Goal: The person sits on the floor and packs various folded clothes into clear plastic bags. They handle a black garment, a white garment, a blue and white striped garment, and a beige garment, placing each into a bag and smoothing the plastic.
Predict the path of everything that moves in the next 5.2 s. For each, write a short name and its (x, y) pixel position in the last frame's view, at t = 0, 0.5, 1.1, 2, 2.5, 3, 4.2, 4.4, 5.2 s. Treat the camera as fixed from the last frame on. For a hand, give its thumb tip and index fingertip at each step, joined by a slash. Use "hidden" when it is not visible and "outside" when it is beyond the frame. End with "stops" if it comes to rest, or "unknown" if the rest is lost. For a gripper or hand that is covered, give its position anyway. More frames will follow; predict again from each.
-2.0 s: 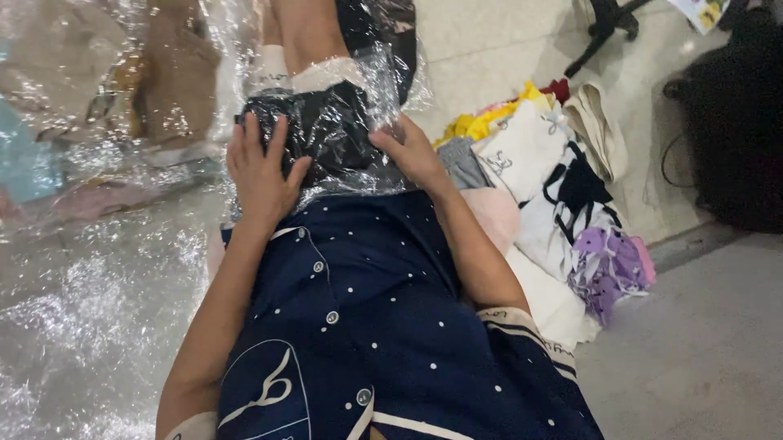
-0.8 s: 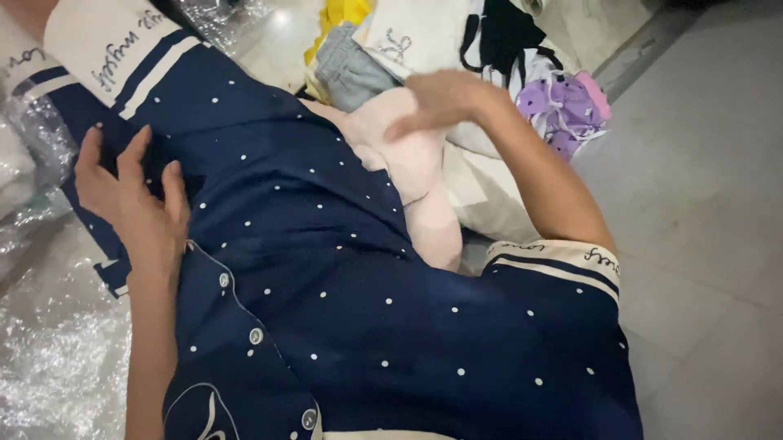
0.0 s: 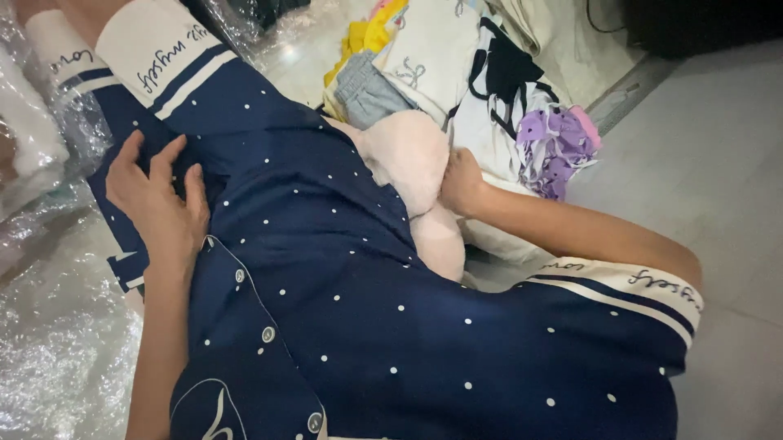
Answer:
plain white garment: (495, 220) (502, 219) (485, 188) (183, 138) (42, 148) (91, 117) (107, 126) (108, 129) (139, 116)
left hand: (198, 171)/(182, 140) (198, 168)/(185, 141) (379, 188)/(380, 167) (173, 143)/(196, 105) outside/(3, 164) (41, 214)/(26, 193) outside (61, 197)/outside (148, 161)/(88, 145)
right hand: (440, 181)/(438, 170) (455, 199)/(454, 191) (467, 147)/(470, 141) (392, 88)/(390, 53) (184, 76)/(183, 42) (98, 224)/(27, 176) (211, 38)/outside (193, 138)/(179, 37) (193, 139)/(156, 58)

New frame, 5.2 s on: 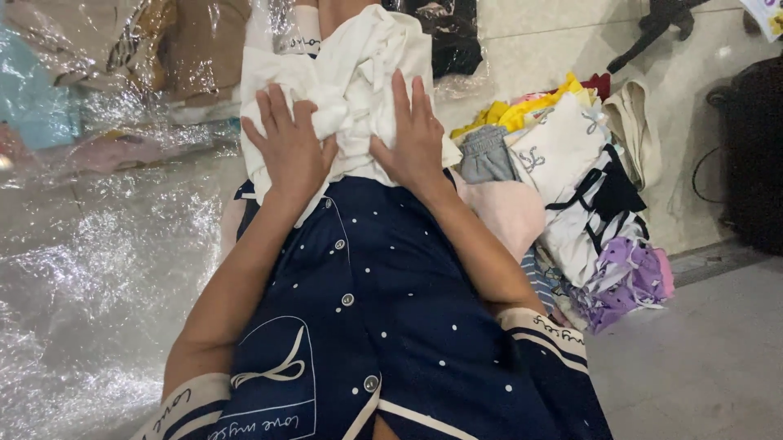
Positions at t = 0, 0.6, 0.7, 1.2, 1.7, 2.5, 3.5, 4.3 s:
plain white garment: (349, 104) (351, 103) (353, 96) (353, 97) (352, 99) (340, 74) (320, 114) (343, 129)
left hand: (333, 137)/(306, 107) (228, 123)/(211, 98) (219, 130)/(195, 98) (344, 106)/(320, 72) (227, 123)/(230, 123) (306, 134)/(271, 71) (371, 141)/(359, 93) (351, 139)/(334, 96)
right hand: (375, 138)/(401, 77) (486, 87)/(477, 71) (498, 84)/(492, 67) (397, 100)/(400, 61) (457, 81)/(447, 92) (391, 113)/(401, 85) (380, 101)/(403, 64) (391, 132)/(399, 120)

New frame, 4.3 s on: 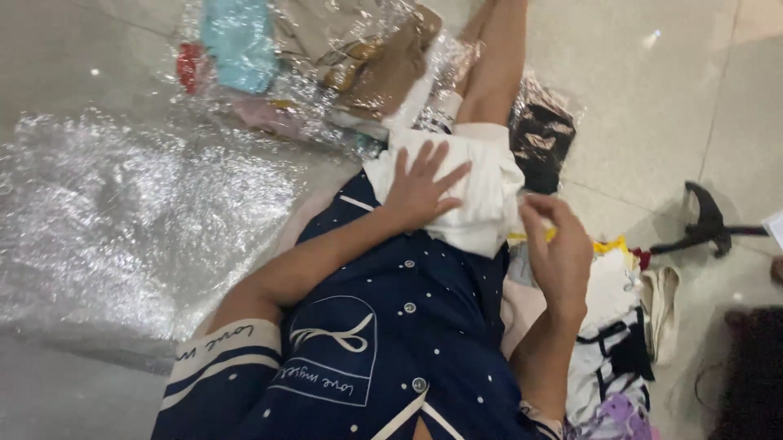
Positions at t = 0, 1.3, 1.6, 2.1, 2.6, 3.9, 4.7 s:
plain white garment: (453, 189) (434, 194) (434, 192) (454, 174) (476, 176) stops
clear plastic bag: hidden (195, 213) (266, 159) (414, 128) (460, 143) (507, 143) (531, 133)
left hand: (460, 200)/(467, 164) (149, 165)/(149, 166) (262, 107)/(261, 99) (365, 135)/(359, 114) (269, 197)/(253, 183) (516, 170)/(529, 167) (445, 183)/(450, 175)
right hand: (522, 213)/(525, 207) (443, 192)/(446, 174) (426, 211)/(432, 175) (484, 171)/(475, 146) (527, 162)/(520, 142) (507, 175)/(526, 148) (547, 114)/(542, 82)

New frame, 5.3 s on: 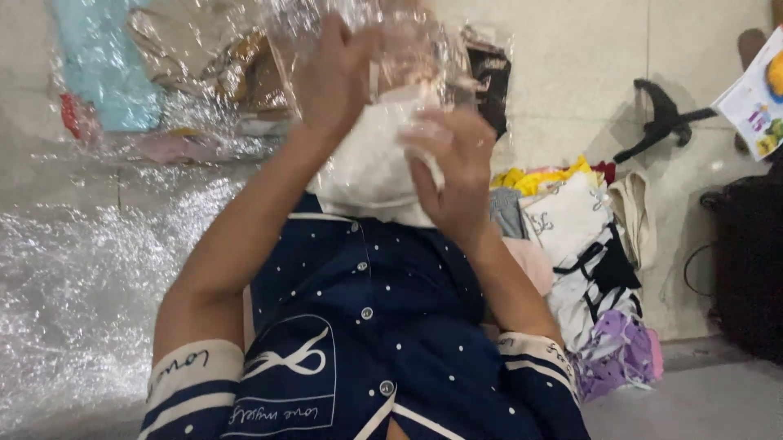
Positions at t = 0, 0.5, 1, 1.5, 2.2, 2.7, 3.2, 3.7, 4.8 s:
plain white garment: (379, 161) (387, 152) (390, 146) (379, 209) (434, 166) (435, 106) (398, 85) (403, 82) (402, 79)
clear plastic bag: (385, 86) (387, 63) (403, 59) (420, 71) (434, 80) (437, 114) (417, 112) stops
left hand: (366, 51)/(373, 36) (373, 18)/outside outside (406, 28)/outside (457, 121)/(467, 98) (450, 206)/(458, 193) (466, 247)/(460, 198) (368, 142)/(346, 147) (363, 159)/(362, 160)
right hand: (400, 155)/(396, 139) (363, 194)/(342, 170) (375, 184)/(350, 162) (436, 233)/(419, 185) (471, 166)/(466, 152) (468, 142)/(454, 135) (415, 117)/(425, 101) (406, 243)/(387, 224) (510, 109)/(509, 114)

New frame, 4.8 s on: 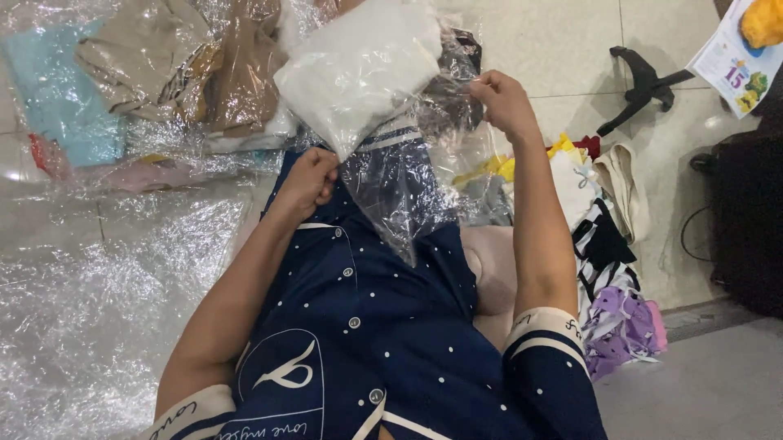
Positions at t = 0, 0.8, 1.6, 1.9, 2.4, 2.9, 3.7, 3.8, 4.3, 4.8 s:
plain white garment: (358, 73) (372, 38) (363, 149) (364, 154) (364, 155) (364, 153) (356, 154) (361, 151) (426, 70) (443, 46)
clear plastic bag: (382, 110) (372, 47) (365, 149) (365, 155) (365, 156) (366, 154) (363, 155) (368, 153) (427, 76) (439, 55)
left hand: (333, 160)/(333, 161) (245, 85)/(245, 84) (370, 125)/(361, 90) (375, 127)/(366, 92) (376, 129)/(365, 98) unknown
right hand: (474, 88)/(474, 93) (515, 89)/(520, 88) (371, 104)/(369, 85) (375, 107)/(373, 86) (372, 109)/(371, 88) (374, 114)/(375, 89) (414, 140)/(456, 119) (422, 150)/(437, 135) (498, 109)/(500, 95) (457, 103)/(465, 97)

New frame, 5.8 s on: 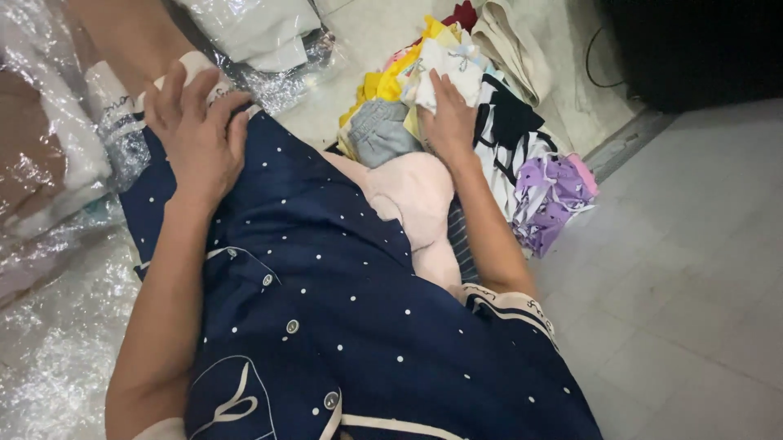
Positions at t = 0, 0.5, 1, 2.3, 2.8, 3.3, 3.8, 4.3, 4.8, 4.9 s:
cream garment with bow print: (447, 79) (462, 92) (340, 101) (214, 158) (194, 158) (199, 164) (197, 163) (198, 156) (201, 157) (191, 161)
left hand: (246, 112)/(244, 97) (279, 164)/(279, 142) (208, 143)/(263, 104) (222, 152)/(184, 118) (135, 156)/(130, 128) (139, 197)/(90, 189) (133, 211)/(116, 189) (156, 224)/(115, 208) (136, 201)/(129, 194) (119, 191)/(98, 175)
right hand: (422, 111)/(434, 74) (486, 73)/(463, 78) (363, 121)/(345, 82) (226, 115)/(214, 119) (257, 110)/(232, 82) (312, 99)/(306, 85) (307, 140)/(305, 112) (298, 126)/(302, 111) (282, 99)/(294, 97) (278, 99)/(290, 92)

